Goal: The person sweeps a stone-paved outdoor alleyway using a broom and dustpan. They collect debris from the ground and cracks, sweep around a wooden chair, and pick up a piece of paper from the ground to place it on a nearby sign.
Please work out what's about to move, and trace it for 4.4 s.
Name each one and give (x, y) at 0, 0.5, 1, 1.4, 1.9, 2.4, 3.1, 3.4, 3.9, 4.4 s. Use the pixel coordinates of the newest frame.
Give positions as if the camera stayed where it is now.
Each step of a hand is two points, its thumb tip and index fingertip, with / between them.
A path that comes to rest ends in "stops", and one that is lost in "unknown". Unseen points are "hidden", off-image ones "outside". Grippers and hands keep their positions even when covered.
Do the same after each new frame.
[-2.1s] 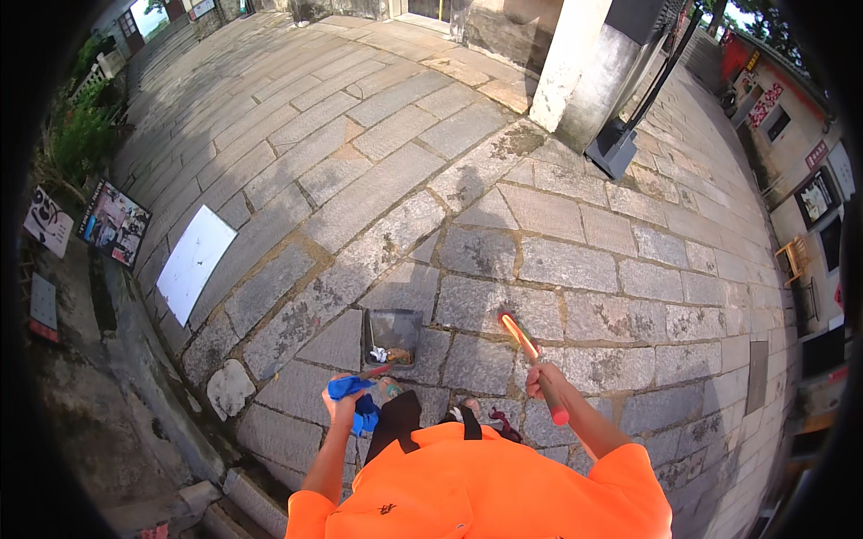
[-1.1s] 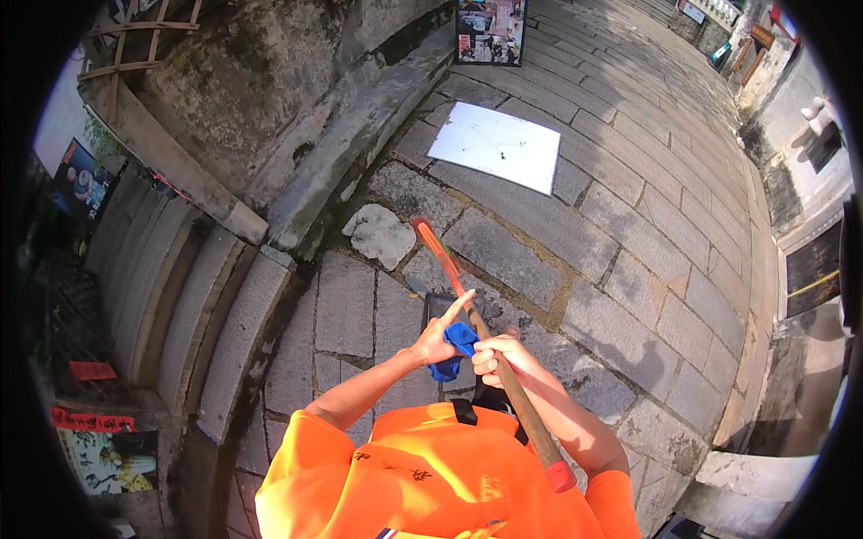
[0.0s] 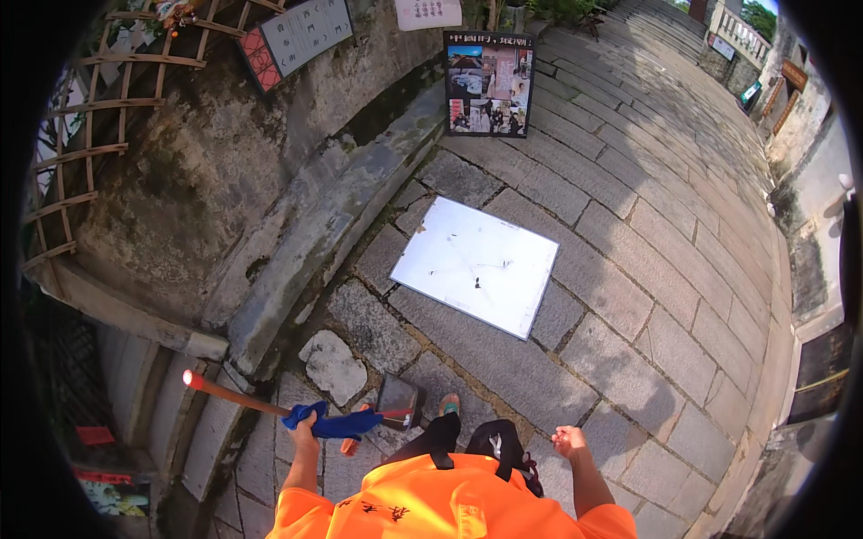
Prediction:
orange broom with wooden handle: (279, 411) (307, 405) (385, 389) (375, 403) (368, 393) (373, 387) (374, 390) (372, 382) (359, 376) (334, 317)
dark dustpan with red handle: (399, 402) (423, 356) (435, 363) (420, 380) (424, 369) (428, 364) (430, 362) (427, 353) (412, 338) (392, 280)
blue cloth: (332, 422) (371, 397) (373, 405) (362, 419) (369, 406) (372, 401) (376, 408) (377, 396) (384, 377) (365, 313)
food poster board with white back: (476, 265) (476, 265) (476, 265) (474, 276) (476, 275) (475, 274) (469, 251) (453, 196) (399, 163) (412, 165)
left hand: (314, 413)/(296, 406) (343, 392)/(334, 392) (336, 391)/(330, 393) (327, 397)/(316, 408) (337, 390)/(321, 395) (341, 387)/(323, 388) (346, 399)/(328, 402) (353, 395)/(335, 394) (369, 380)/(350, 379) (348, 313)/(327, 317)
right hand: (561, 423)/(560, 427) (576, 328)/(571, 332) (535, 331)/(533, 338) (524, 337)/(528, 342) (528, 339)/(544, 347) (530, 346)/(537, 351) (516, 311)/(516, 314) (455, 204)/(464, 218) (359, 166)/(363, 179) (407, 143)/(409, 152)

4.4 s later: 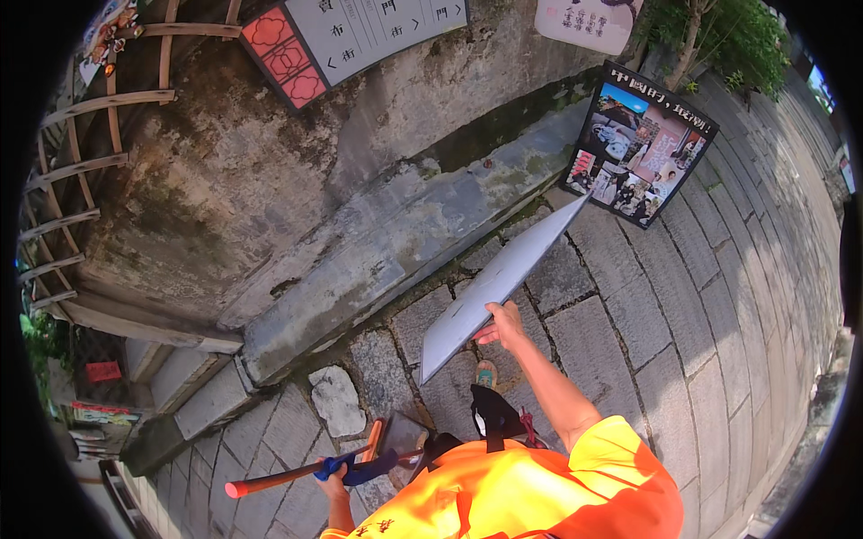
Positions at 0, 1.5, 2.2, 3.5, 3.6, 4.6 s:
orange broom with wooden handle: (330, 464) (313, 326) (343, 317) (342, 308) (344, 310) (335, 303)
dark dustpan with red handle: (403, 439) (378, 274) (406, 247) (419, 235) stops
blue cloth: (361, 469) (346, 326) (384, 305) (384, 296) (386, 295) (379, 293)
food poster board with white back: (495, 286) (433, 138) (414, 139) (418, 139) (417, 140) (420, 148)
left hand: (345, 466)/(325, 458) (336, 331)/(315, 326) (362, 311)/(342, 319) (360, 300)/(338, 310) (361, 300)/(338, 308) (354, 296)/(331, 303)
right hand: (489, 304)/(490, 306) (403, 78)/(412, 89) (447, 77)/(456, 84) (478, 52)/(475, 58) (477, 52)/(475, 58) (516, 121)/(514, 125)

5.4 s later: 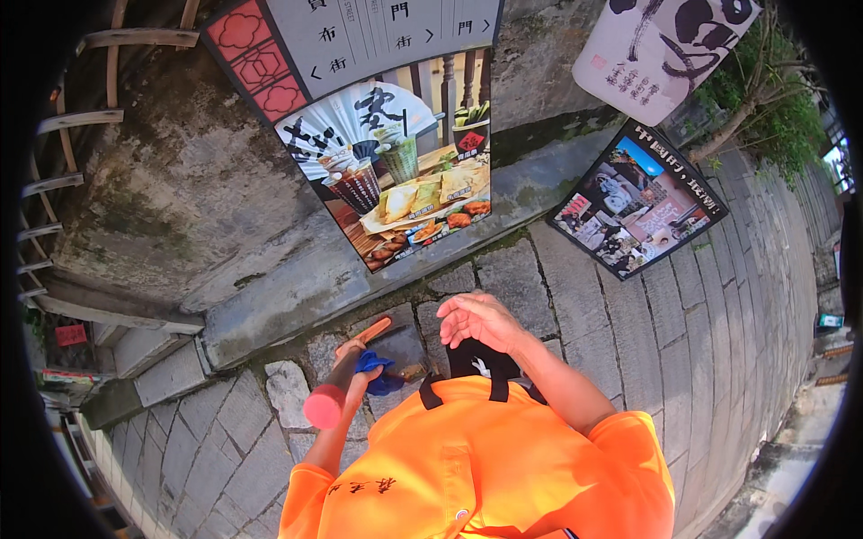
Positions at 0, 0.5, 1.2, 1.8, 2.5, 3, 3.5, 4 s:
orange broom with wooden handle: (349, 361) (522, 414) (696, 424) (686, 450) (748, 396) (780, 347) (784, 319) (785, 301)
dark dustpan with red handle: (401, 353) (527, 377) (672, 366) (719, 341) (749, 296) (756, 287) (765, 268) (777, 238)
blue cloth: (378, 373) (522, 381) (660, 367) (716, 332) (746, 300) (754, 283) (764, 258) (776, 234)
left hand: (379, 367)/(364, 351) (497, 386)/(497, 371) (661, 370)/(666, 359) (717, 336)/(718, 328) (746, 300)/(746, 293) (755, 282)/(754, 277) (765, 253)/(764, 248) (777, 231)/(776, 227)
right hand: (461, 298)/(445, 315) (529, 401)/(513, 408) (684, 444)/(683, 442) (689, 446)/(689, 450) (754, 397)/(755, 398) (782, 358)/(783, 354) (784, 322)/(785, 320) (787, 304)/(788, 303)

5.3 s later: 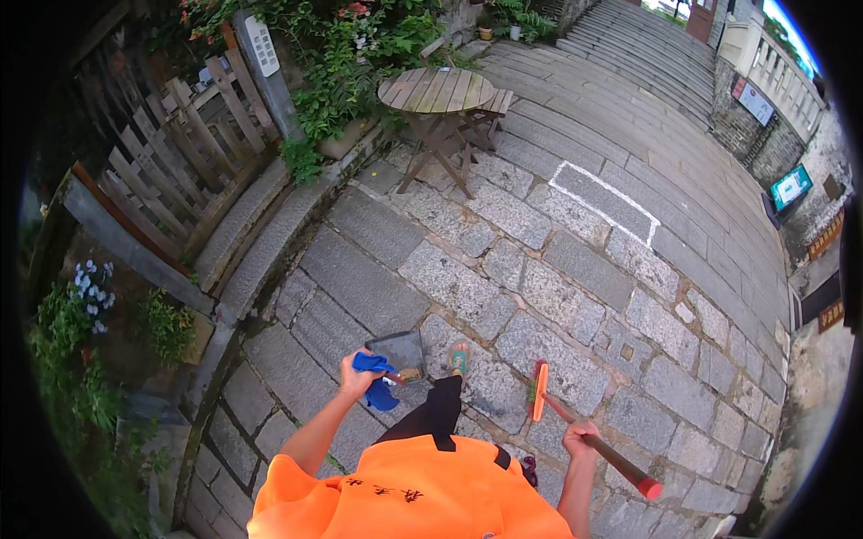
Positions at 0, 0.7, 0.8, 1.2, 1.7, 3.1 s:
orange broom with wooden handle: (566, 416) (598, 293) (601, 262) (613, 170) (607, 121) (589, 92)
dark dustpan with red handle: (398, 356) (508, 181) (523, 165) (557, 103) (559, 72) (587, 91)
blue cloth: (376, 377) (495, 197) (507, 178) (549, 113) (561, 79) (572, 80)
left hand: (384, 368)/(373, 360) (501, 199)/(497, 191) (513, 179)/(510, 172) (553, 115)/(552, 110) (563, 81)/(564, 77) (573, 81)/(576, 80)
right hand: (590, 424)/(592, 428) (618, 287)/(618, 287) (620, 257)/(621, 257) (626, 173)/(628, 173) (621, 121)/(623, 121) (587, 92)/(589, 94)

